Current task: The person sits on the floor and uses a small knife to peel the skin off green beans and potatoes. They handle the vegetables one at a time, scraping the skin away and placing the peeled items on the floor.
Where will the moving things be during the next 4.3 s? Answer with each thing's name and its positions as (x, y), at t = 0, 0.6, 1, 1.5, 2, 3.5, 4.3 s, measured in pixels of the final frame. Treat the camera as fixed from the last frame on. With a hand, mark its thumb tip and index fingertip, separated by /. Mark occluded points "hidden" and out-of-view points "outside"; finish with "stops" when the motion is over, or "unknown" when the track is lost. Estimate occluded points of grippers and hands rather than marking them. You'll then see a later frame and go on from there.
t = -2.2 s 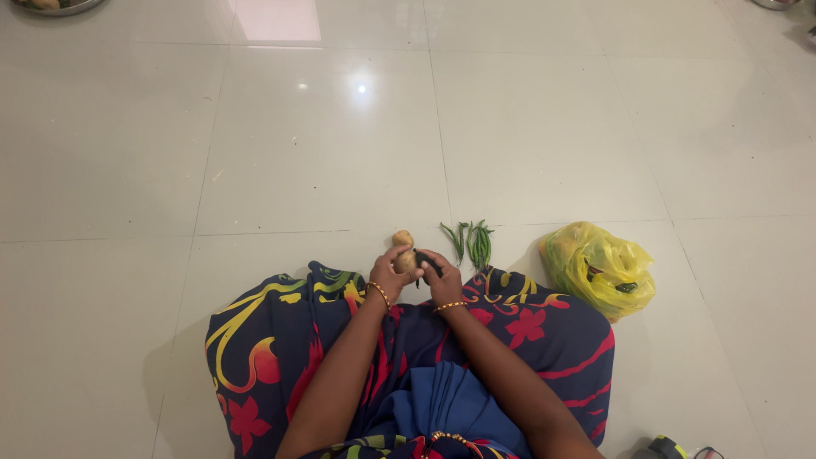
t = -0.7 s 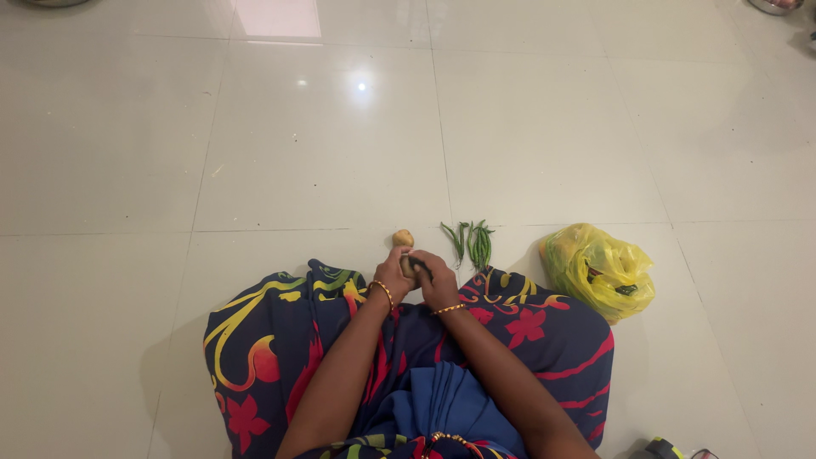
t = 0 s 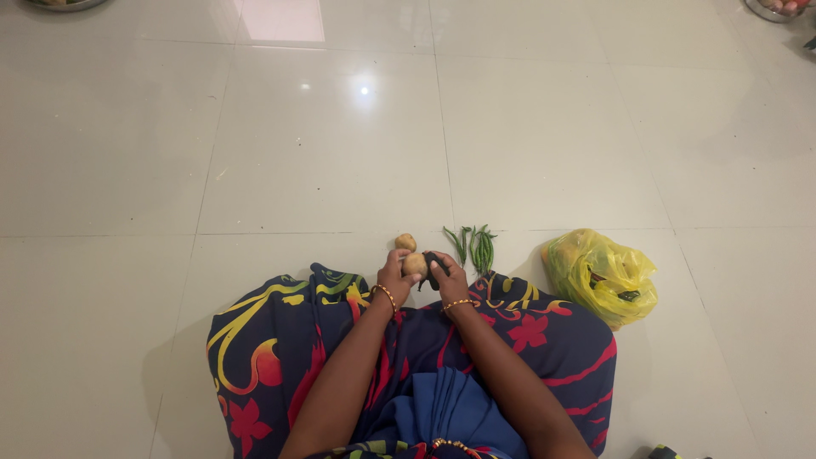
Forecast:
left hand: (419, 277)/(408, 254) (411, 262)/(407, 247) (415, 259)/(406, 249) (419, 262)/(409, 249) (420, 262)/(409, 250) (424, 277)/(415, 252) (423, 276)/(423, 253)

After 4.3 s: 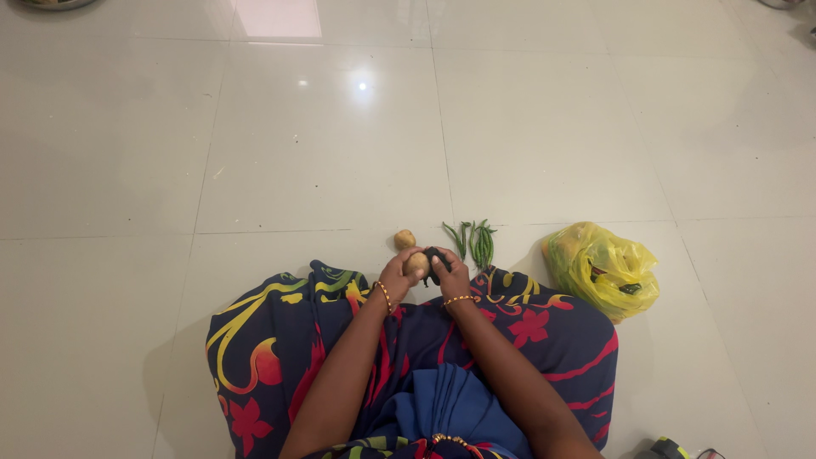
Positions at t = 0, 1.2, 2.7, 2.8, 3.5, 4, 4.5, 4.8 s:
left hand: (423, 274)/(423, 250) (421, 284)/(414, 263) (424, 274)/(404, 264) (423, 271)/(407, 261) (419, 265)/(409, 250) (415, 265)/(404, 255) (421, 265)/(408, 254) (421, 263)/(402, 257)

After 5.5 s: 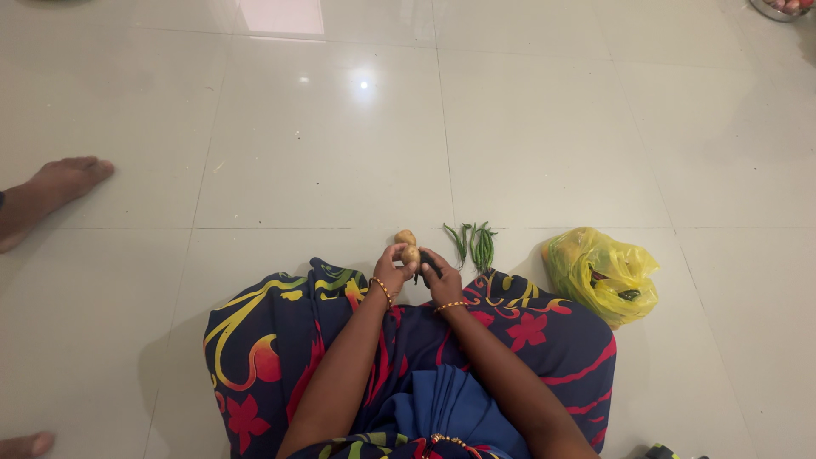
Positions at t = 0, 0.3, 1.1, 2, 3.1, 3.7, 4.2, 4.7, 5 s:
larger round potato: (409, 255) (407, 254) (407, 257) (384, 247) stops
small black cloth: (428, 263) (426, 263) (426, 263) (437, 262) (442, 266) (586, 245) (621, 269) (600, 259) (589, 253)
left hand: (415, 264)/(406, 246) (418, 262)/(403, 249) (414, 263)/(399, 255) (387, 246)/(373, 247) (382, 240)/(364, 234) outside/(552, 438) outside (424, 285)/(412, 267) (412, 288)/(400, 271)
right hand: (424, 266)/(423, 250) (420, 268)/(423, 249) (421, 266)/(425, 248) (433, 266)/(433, 252) (440, 266)/(442, 254) (570, 235)/(579, 237) (614, 271)/(624, 275) (588, 268)/(590, 267) (585, 259)/(591, 256)

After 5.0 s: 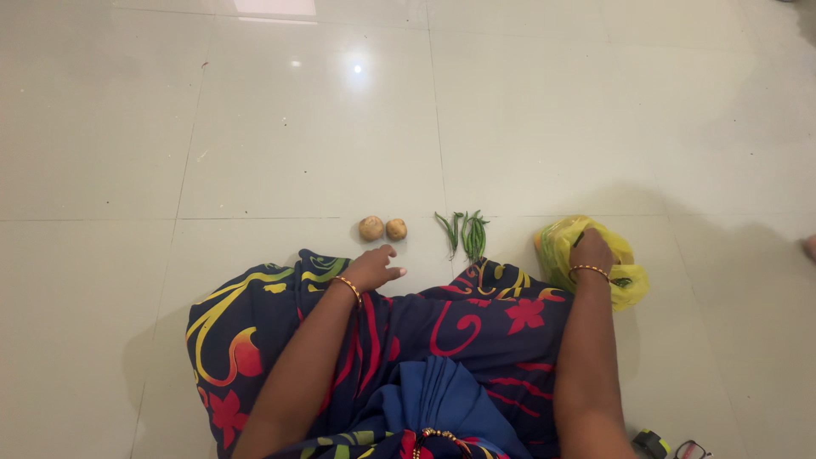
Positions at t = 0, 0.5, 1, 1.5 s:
small black cloth: (580, 237) (592, 249) hidden hidden
right hand: (576, 243)/(583, 240) (591, 249)/(608, 255) (584, 252)/(597, 255) (588, 257)/(601, 261)

